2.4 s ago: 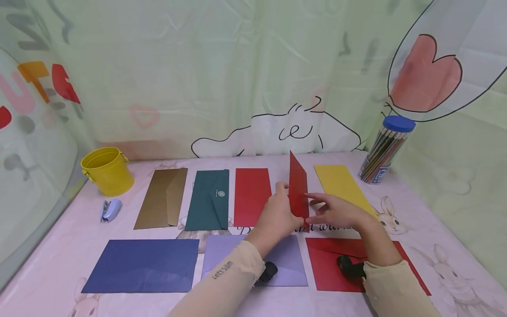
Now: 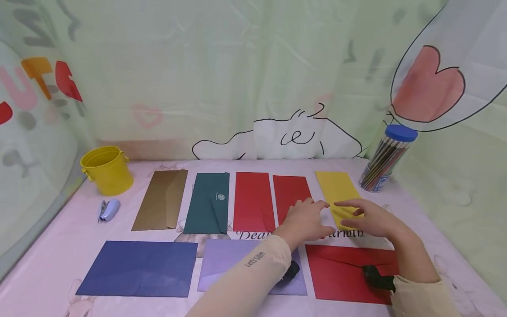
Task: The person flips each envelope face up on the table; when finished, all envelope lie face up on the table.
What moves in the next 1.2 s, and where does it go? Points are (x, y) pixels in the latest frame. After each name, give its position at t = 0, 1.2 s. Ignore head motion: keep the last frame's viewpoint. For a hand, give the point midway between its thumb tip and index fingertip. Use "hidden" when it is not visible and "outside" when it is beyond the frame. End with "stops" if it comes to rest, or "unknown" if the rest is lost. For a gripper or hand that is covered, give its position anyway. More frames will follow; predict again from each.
left hand: (343, 219) (357, 233)
right hand: (349, 214) (375, 211)

